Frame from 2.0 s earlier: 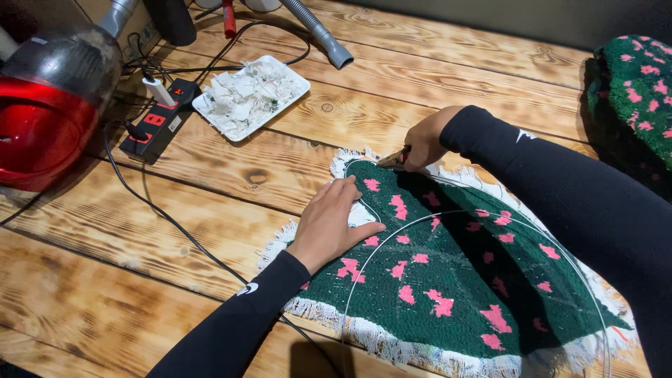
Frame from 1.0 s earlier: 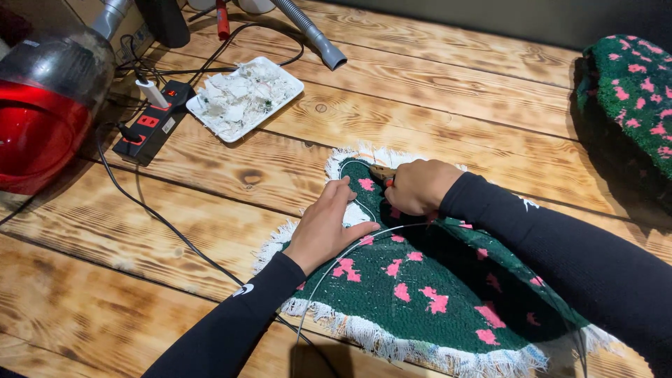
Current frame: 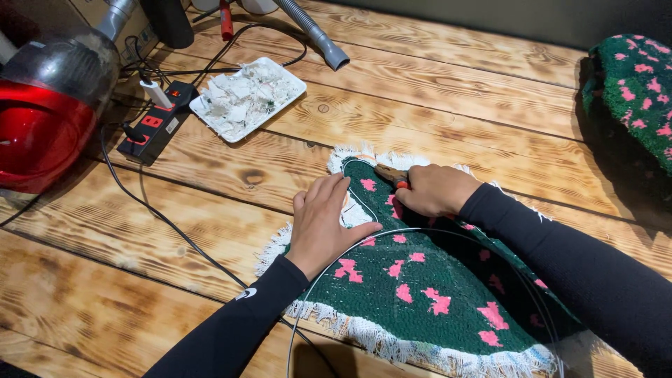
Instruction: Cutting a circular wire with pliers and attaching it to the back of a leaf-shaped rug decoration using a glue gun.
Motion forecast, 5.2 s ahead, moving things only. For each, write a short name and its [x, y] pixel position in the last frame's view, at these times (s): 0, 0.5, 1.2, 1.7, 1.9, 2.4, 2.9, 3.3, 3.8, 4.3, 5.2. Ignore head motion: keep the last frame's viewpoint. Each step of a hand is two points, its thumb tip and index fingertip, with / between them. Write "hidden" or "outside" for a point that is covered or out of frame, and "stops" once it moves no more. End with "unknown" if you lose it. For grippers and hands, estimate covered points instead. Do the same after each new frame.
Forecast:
red-handled pliers: [399, 178] [403, 178] [398, 176] [383, 162] [382, 160] [377, 149] [379, 151] [369, 148] [368, 146] [357, 140] [369, 144]
looped silver wire: [423, 229] [424, 229] [423, 229] [422, 229] [424, 227] [421, 190] [423, 200] [418, 200] [418, 201] [412, 186] [417, 191]
right hand: [399, 193]/[420, 189] [406, 201]/[422, 184] [403, 197]/[418, 177] [393, 180]/[401, 160] [394, 172]/[402, 157] [382, 164]/[397, 140] [390, 165]/[393, 145] [379, 159]/[384, 137] [382, 150]/[381, 139] [368, 131]/[364, 130] [382, 144]/[390, 133]

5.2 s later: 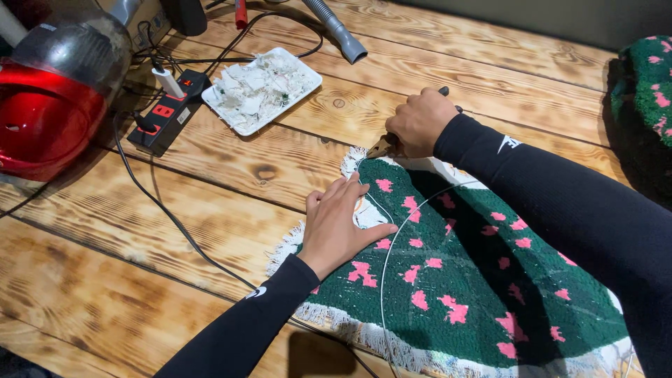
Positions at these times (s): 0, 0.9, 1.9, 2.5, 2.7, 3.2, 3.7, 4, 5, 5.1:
red-handled pliers: [387, 143] [396, 144] [461, 143] [473, 144] [469, 163] [437, 159] [450, 153] [456, 170] [437, 166] [438, 167]
looped silver wire: [437, 194] [449, 210] [459, 209] [460, 203] [454, 215] stops
left hand: [395, 234]/[360, 183] [395, 233]/[355, 176] [398, 235]/[357, 180] [396, 234]/[357, 179] [397, 235]/[356, 178] [395, 235]/[359, 184] [386, 213]/[364, 189] [398, 230]/[363, 190] stops
right hand: [401, 144]/[410, 132] [413, 153]/[413, 133] [462, 163]/[452, 161] [464, 169]/[465, 162] [462, 184]/[465, 176] [439, 170]/[447, 162] [448, 165]/[466, 167] [477, 165]/[466, 172] [439, 184]/[458, 166] [447, 186]/[453, 156]

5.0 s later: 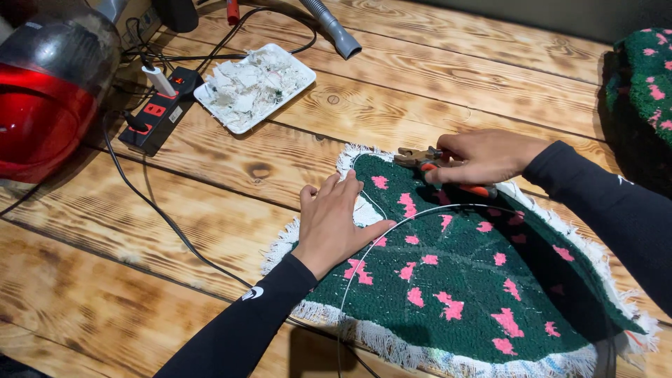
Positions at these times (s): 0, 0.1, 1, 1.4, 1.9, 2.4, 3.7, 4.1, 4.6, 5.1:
red-handled pliers: [429, 161] [430, 162] [419, 163] [413, 178] [407, 182] [411, 176] [401, 168] [399, 171] [397, 177] [392, 171]
looped silver wire: [443, 207] [442, 207] [437, 213] [427, 225] [419, 225] [430, 227] [439, 207] [432, 214] [427, 222] [432, 219]
right hand: [431, 179]/[450, 160] [439, 180]/[445, 150] [423, 183]/[449, 167] [420, 194]/[441, 182] [414, 200]/[436, 185] [420, 202]/[431, 178] [405, 186]/[419, 177] [401, 195]/[421, 175] [401, 205]/[422, 183] [392, 195]/[413, 175]

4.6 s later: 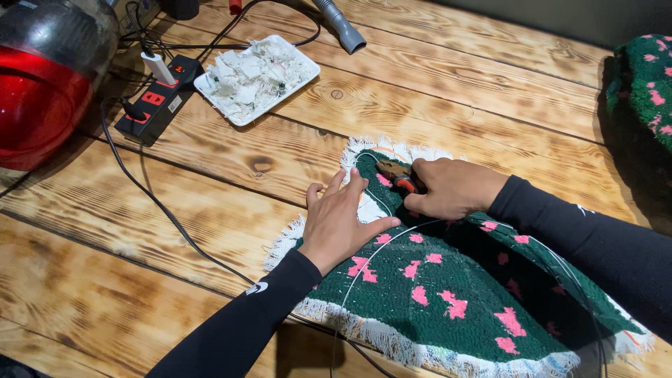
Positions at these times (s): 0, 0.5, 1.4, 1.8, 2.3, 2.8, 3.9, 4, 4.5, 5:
red-handled pliers: [403, 176] [399, 170] [397, 157] [400, 156] [400, 157] [402, 157] [402, 160] [401, 160] [401, 161] [417, 156]
looped silver wire: [433, 222] [438, 219] [438, 202] [444, 210] stops
right hand: [407, 204]/[428, 183] [398, 194]/[419, 174] [407, 177]/[420, 157] [410, 175]/[424, 158] [407, 176]/[424, 164] [407, 178]/[424, 167] [407, 182]/[425, 163] [405, 182]/[424, 166] [407, 181]/[423, 164] [425, 176]/[437, 162]

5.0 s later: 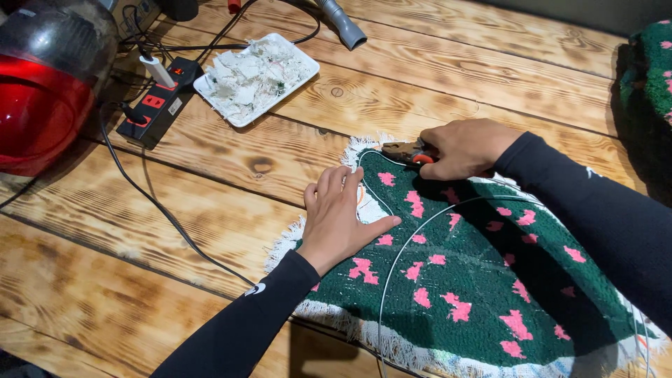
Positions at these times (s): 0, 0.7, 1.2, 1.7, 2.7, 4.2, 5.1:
red-handled pliers: [416, 153] [432, 163] [416, 169] [415, 160] [410, 165] [394, 151] [401, 153]
looped silver wire: [443, 210] [443, 209] [432, 215] [430, 203] [441, 215] [426, 199] [435, 205]
right hand: [424, 173]/[437, 159] [445, 185]/[453, 157] [423, 190]/[443, 169] [428, 182]/[443, 158] [416, 185]/[443, 180] [423, 162]/[424, 153] [413, 175]/[422, 155]

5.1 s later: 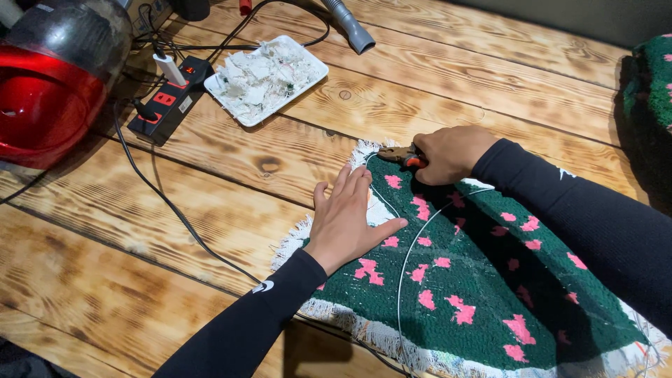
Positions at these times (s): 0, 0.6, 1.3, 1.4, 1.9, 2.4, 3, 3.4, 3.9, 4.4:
red-handled pliers: [410, 156] [450, 159] [439, 165] [438, 167] [433, 173] [442, 176] [453, 176] [452, 175] [457, 172] [501, 180]
looped silver wire: [443, 208] [453, 202] [453, 222] [453, 228] [460, 231] [456, 229] [461, 224] [461, 220] [463, 212] [469, 213]
left hand: [404, 227]/[364, 173] [404, 227]/[363, 173] [403, 225]/[363, 173] [403, 225]/[362, 172] [402, 225]/[363, 173] [402, 230]/[390, 160] [400, 224]/[388, 160] [400, 222]/[389, 159] [398, 226]/[397, 165] [401, 231]/[403, 169]
right hand: [421, 178]/[431, 159] [459, 176]/[470, 158] [454, 186]/[469, 163] [453, 192]/[469, 170] [445, 192]/[461, 176] [454, 197]/[463, 175] [466, 191]/[472, 172] [468, 189]/[470, 172] [472, 185]/[471, 167] [514, 198]/[518, 180]

